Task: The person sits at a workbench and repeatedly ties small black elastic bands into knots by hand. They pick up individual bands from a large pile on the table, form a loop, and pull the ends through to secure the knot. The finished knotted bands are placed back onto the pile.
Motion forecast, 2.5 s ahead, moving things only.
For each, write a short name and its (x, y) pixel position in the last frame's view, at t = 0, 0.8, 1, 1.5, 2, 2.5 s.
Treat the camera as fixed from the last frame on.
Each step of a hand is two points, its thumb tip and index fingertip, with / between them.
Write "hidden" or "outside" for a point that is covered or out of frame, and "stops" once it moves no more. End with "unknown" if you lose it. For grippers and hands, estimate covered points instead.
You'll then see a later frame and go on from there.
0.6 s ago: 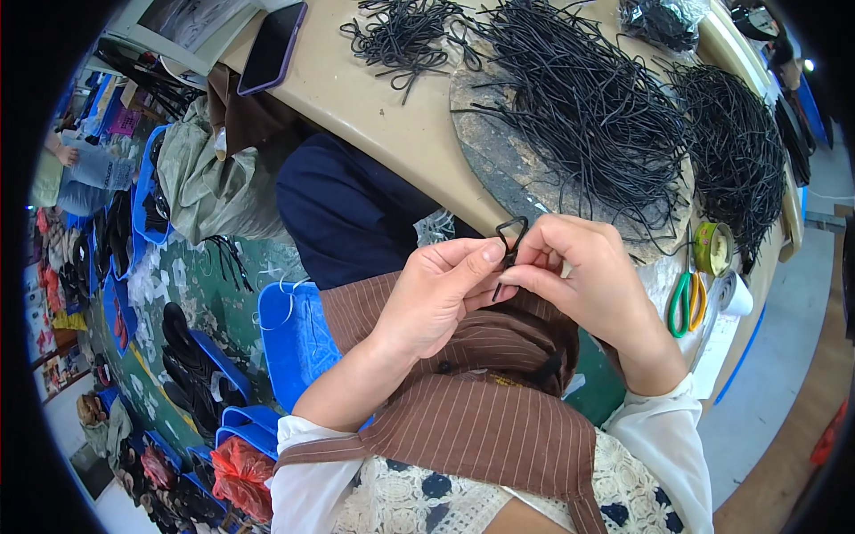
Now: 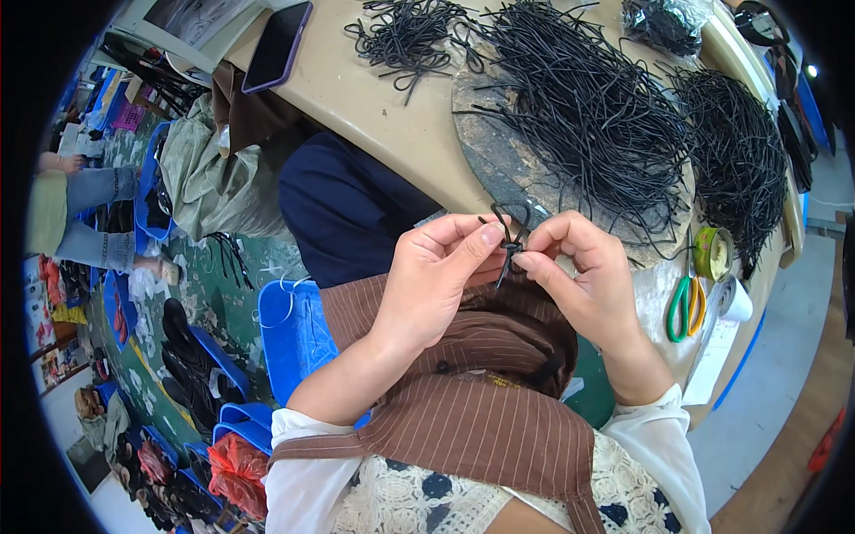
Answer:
black elastic band: (510, 247) (511, 264) (520, 299) (526, 249) (521, 281) (520, 278)
left hand: (490, 226)/(500, 226) (457, 222)/(487, 244) (498, 254)/(516, 282) (519, 234)/(532, 233) (513, 265)/(520, 266) (512, 269)/(520, 266)
right hand: (525, 257)/(535, 244) (544, 263)/(528, 261) (544, 268)/(539, 271) (555, 252)/(554, 229) (570, 259)/(553, 254) (567, 258)/(548, 250)

